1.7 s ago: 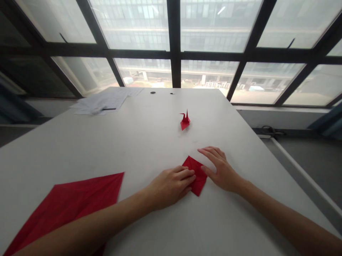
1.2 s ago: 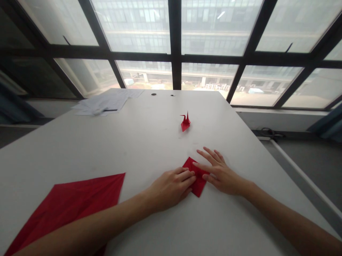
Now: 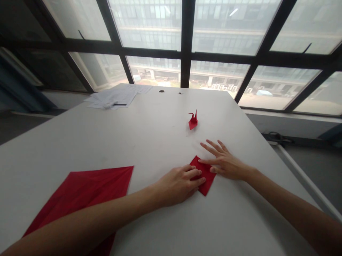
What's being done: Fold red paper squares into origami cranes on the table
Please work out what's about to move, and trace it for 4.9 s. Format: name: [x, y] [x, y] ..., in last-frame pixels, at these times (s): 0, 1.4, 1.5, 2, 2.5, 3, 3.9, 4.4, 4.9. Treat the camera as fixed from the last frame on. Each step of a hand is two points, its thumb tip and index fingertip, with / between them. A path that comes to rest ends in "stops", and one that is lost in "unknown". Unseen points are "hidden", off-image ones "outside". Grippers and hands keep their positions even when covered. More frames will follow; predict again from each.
small folded red paper: [203, 175] [199, 169] [199, 169] [200, 168] [200, 168] [200, 167] [200, 167] [200, 170] [199, 170]
left hand: [199, 188]/[207, 182] [204, 199]/[207, 171] [204, 202]/[206, 172] [204, 198]/[204, 176] [206, 203]/[204, 176] [206, 203]/[204, 176] [203, 187]/[206, 175] [188, 164]/[196, 168] [183, 167]/[200, 167]
right hand: [210, 168]/[199, 162] [206, 163]/[201, 153] [206, 163]/[201, 153] [208, 166]/[201, 151] [209, 165]/[201, 154] [209, 159]/[202, 149] [208, 171]/[201, 161] [205, 174]/[200, 165] [204, 174]/[200, 171]

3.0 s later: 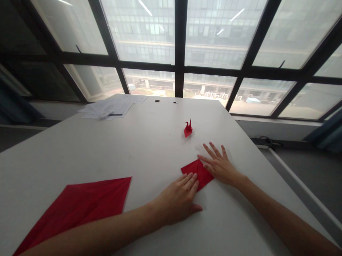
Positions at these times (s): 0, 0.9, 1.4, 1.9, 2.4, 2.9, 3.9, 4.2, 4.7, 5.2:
left hand: [204, 210]/[201, 182] [200, 194]/[203, 182] [185, 171]/[193, 175] [180, 175]/[197, 174] [176, 174]/[190, 183] [187, 187]/[196, 180] [186, 172]/[191, 174] [188, 171]/[188, 170] [187, 173]/[190, 164] [188, 174]/[191, 162]
right hand: [205, 166]/[198, 157] [204, 178]/[198, 168] [202, 181]/[196, 172] [201, 181]/[197, 178] [202, 181]/[197, 177] [201, 181]/[196, 177] [205, 177]/[200, 174] [207, 172]/[203, 171] [206, 174]/[199, 171] [207, 171]/[204, 163]

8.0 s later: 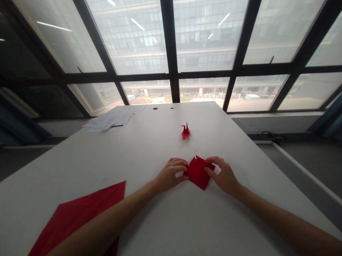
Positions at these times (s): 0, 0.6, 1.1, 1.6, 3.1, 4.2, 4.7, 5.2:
small folded red paper: [200, 172] [199, 172] [198, 176] [197, 175] [195, 184] [195, 184] [195, 183] [194, 186]
left hand: [191, 179]/[190, 175] [190, 177]/[188, 175] [190, 178]/[188, 178] [188, 176]/[188, 172] [194, 191]/[193, 183] [191, 186]/[196, 168] [192, 185]/[197, 169] [191, 189]/[200, 175]
right hand: [208, 168]/[206, 163] [210, 175]/[203, 162] [210, 177]/[203, 160] [206, 175]/[200, 165] [199, 189]/[197, 181] [199, 191]/[191, 171] [203, 175]/[195, 170] [204, 175]/[197, 171]

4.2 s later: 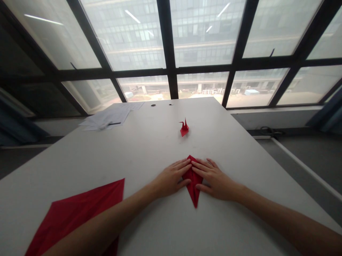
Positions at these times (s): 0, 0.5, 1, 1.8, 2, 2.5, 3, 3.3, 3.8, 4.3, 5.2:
left hand: [190, 182]/[195, 164] [191, 182]/[196, 165] [190, 185]/[199, 172] [190, 187]/[200, 174] [190, 187]/[200, 174] [190, 187]/[201, 175] [191, 187]/[199, 172] [192, 187]/[196, 175] [191, 191]/[197, 173] [189, 178]/[195, 170] [191, 183]/[198, 176]
right hand: [197, 187]/[190, 167] [202, 171]/[194, 167] [203, 171]/[196, 167] [202, 170]/[195, 163] [201, 170]/[195, 163] [201, 171]/[195, 163] [200, 184]/[193, 168] [199, 184]/[194, 165] [200, 186]/[194, 165] [204, 176]/[195, 173] [201, 181]/[197, 175]

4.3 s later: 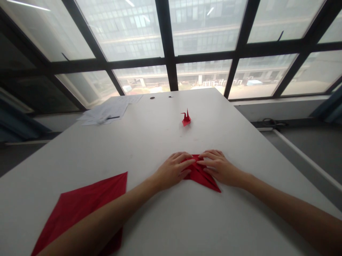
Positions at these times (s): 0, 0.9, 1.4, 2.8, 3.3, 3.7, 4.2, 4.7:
left hand: [191, 171]/[197, 163] [193, 175]/[199, 169] [193, 173]/[196, 171] [195, 179]/[200, 162] [194, 179]/[198, 163] [194, 178]/[197, 163] [194, 175]/[195, 158] [193, 175]/[198, 160]

